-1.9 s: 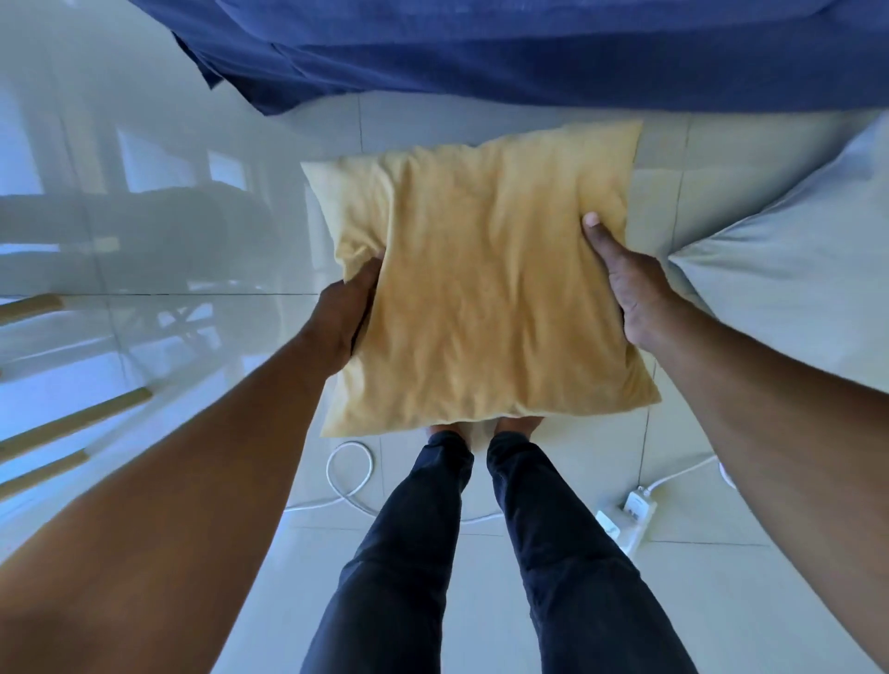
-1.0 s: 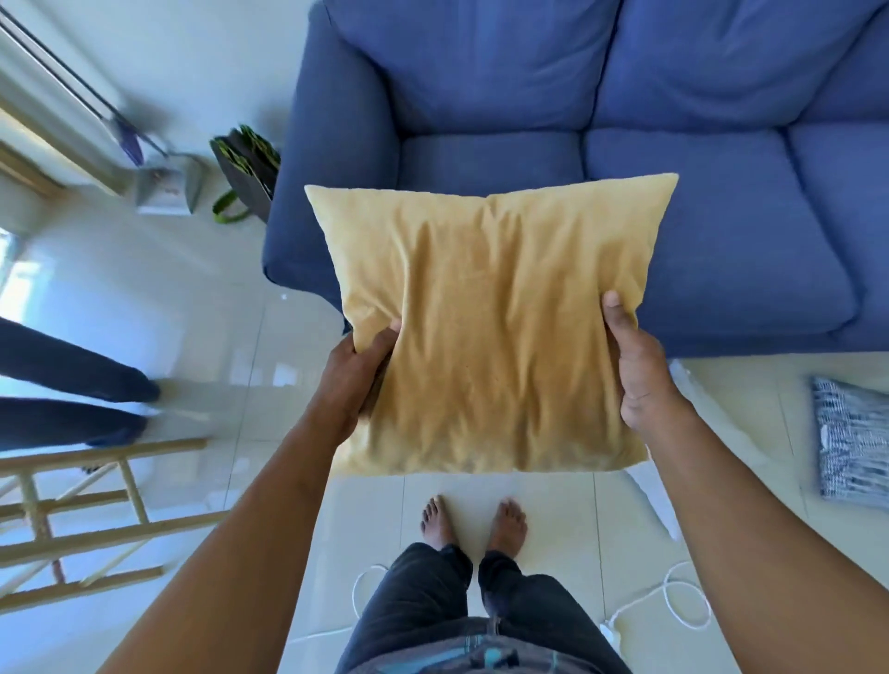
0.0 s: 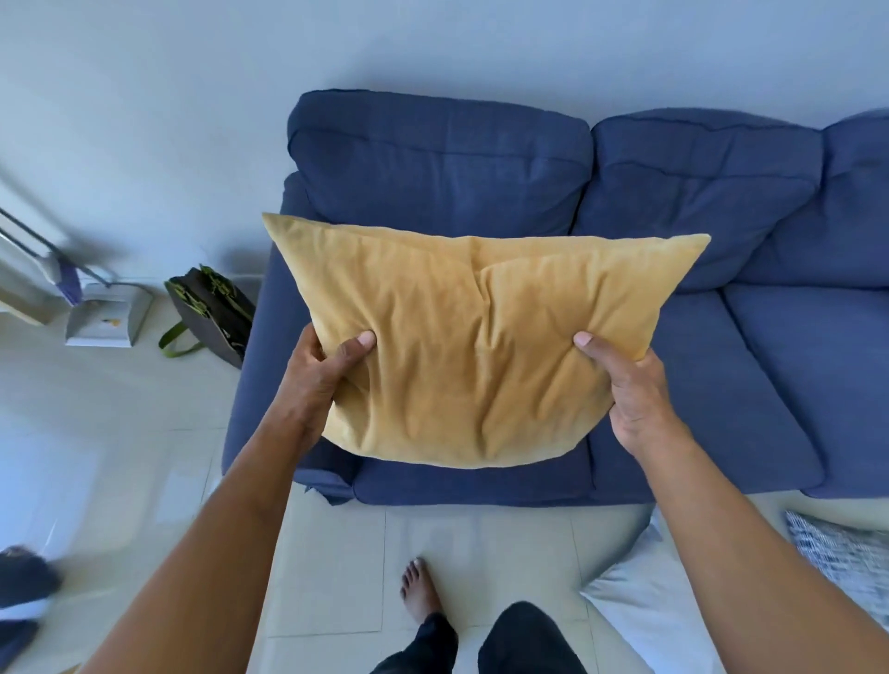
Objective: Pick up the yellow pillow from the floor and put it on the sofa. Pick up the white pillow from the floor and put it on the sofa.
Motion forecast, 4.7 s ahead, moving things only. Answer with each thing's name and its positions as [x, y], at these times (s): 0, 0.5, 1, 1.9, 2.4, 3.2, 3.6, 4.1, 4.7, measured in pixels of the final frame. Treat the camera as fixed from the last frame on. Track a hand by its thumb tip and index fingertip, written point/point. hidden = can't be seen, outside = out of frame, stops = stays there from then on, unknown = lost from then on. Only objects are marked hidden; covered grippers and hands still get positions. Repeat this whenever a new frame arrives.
yellow pillow: [479, 343] [470, 318] [470, 289] [461, 302] [460, 300] [441, 288] stops
left hand: [375, 332]/[358, 313] [410, 252]/[391, 248] [416, 230]/[397, 229] [393, 186]/[384, 200] [373, 197]/[376, 205] [491, 228]/[480, 220] [642, 270]/[635, 238] [842, 456]/[848, 409] [872, 596]/[867, 545]
right hand: [576, 337]/[586, 322] [558, 248]/[568, 248] [539, 231]/[550, 228] [534, 194]/[540, 199] [549, 207]/[553, 209] [596, 238]/[610, 246] [698, 312]/[746, 311] outside outside

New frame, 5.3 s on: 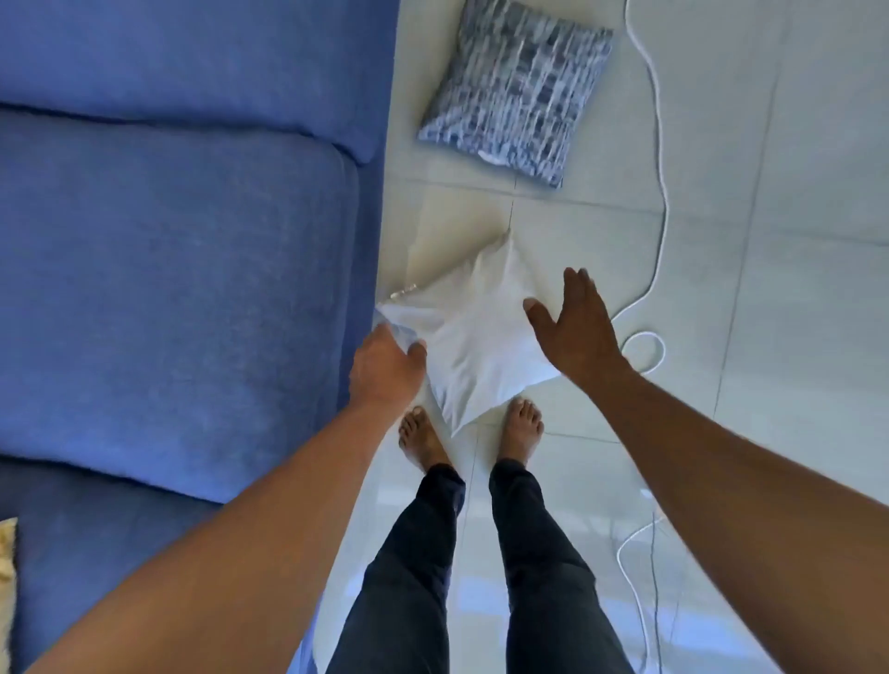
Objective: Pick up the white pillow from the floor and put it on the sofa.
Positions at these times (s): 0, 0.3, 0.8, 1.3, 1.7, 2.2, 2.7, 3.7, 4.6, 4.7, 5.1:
white pillow: [479, 331] [479, 331] [479, 324] [517, 313] [538, 273] [405, 201] [207, 154] [69, 266] [28, 267] stops
left hand: [415, 339]/[384, 327] [427, 325]/[407, 339] [442, 324]/[431, 337] [454, 305]/[443, 313] [413, 264]/[410, 271] outside/[18, 272] outside outside outside outside outside
right hand: [532, 301]/[576, 272] [506, 295]/[538, 277] [506, 283]/[526, 294] [569, 252]/[576, 273] [689, 183]/[685, 201] outside outside outside outside outside outside

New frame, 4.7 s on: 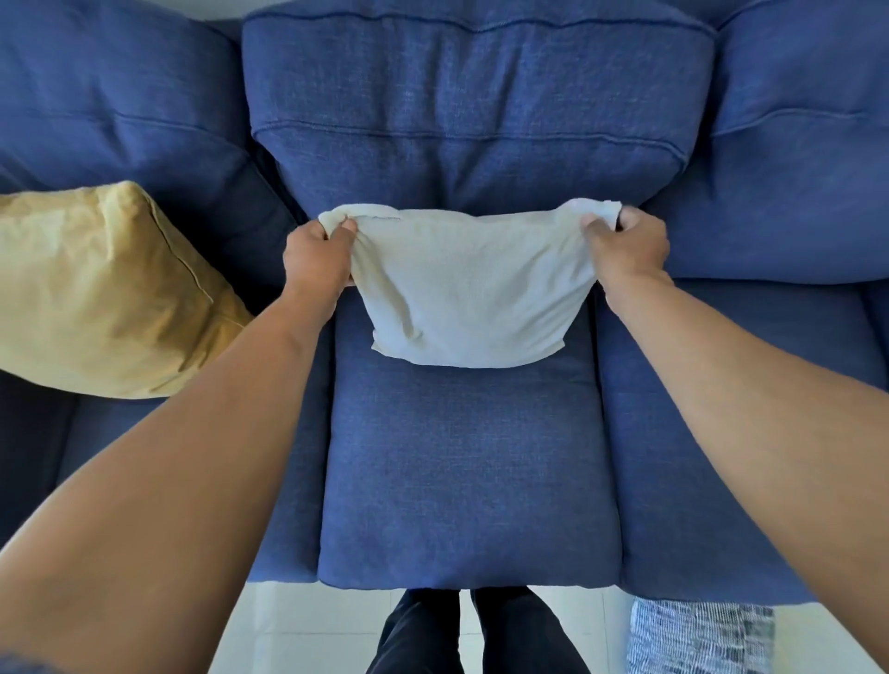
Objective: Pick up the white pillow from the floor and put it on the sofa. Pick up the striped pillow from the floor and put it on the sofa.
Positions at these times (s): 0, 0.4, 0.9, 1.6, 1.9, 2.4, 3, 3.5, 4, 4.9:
white pillow: [469, 286] [469, 280] [456, 258] stops
black and white striped pillow: [700, 639] [700, 639] [700, 639] [700, 639] [700, 639] [700, 639] [700, 639] [700, 639] [703, 630] outside
left hand: [345, 220]/[352, 226] [338, 235]/[340, 244] [470, 343]/[451, 311] outside/[888, 594] outside outside outside [789, 668]/[794, 631] [750, 617]/[716, 578] outside
right hand: [593, 209]/[596, 229] [603, 228]/[604, 245] [612, 351]/[649, 327] outside outside outside outside outside outside outside

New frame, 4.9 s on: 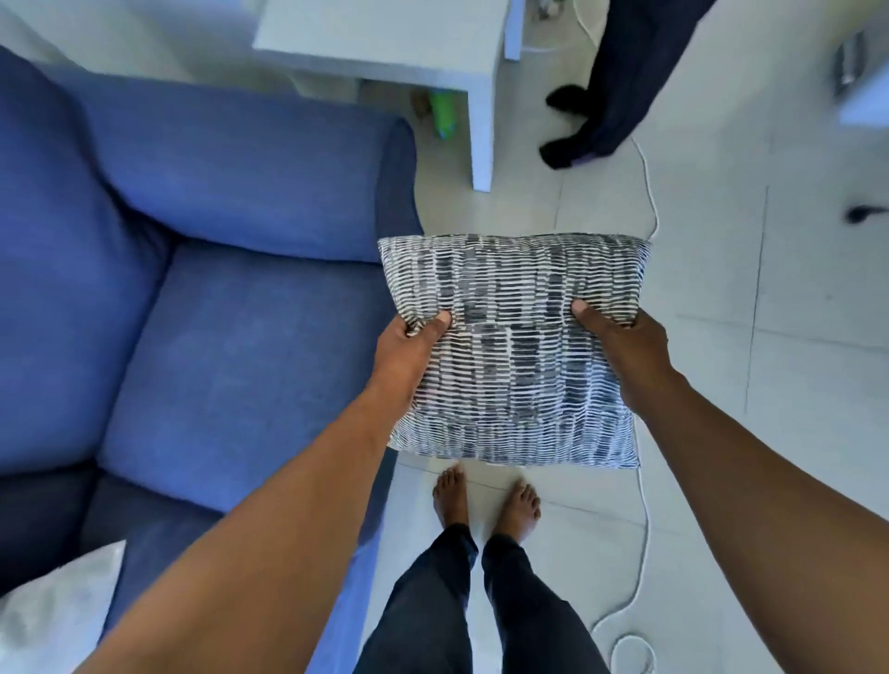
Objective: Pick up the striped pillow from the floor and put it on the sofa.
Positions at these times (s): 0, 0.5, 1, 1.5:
black and white striped pillow: [514, 350] [273, 362] outside [28, 334]
left hand: [446, 316]/[440, 315] [161, 392]/[166, 388] outside [15, 389]/outside
right hand: [573, 300]/[587, 297] [257, 282]/[296, 259] [20, 302]/outside [48, 283]/[54, 244]

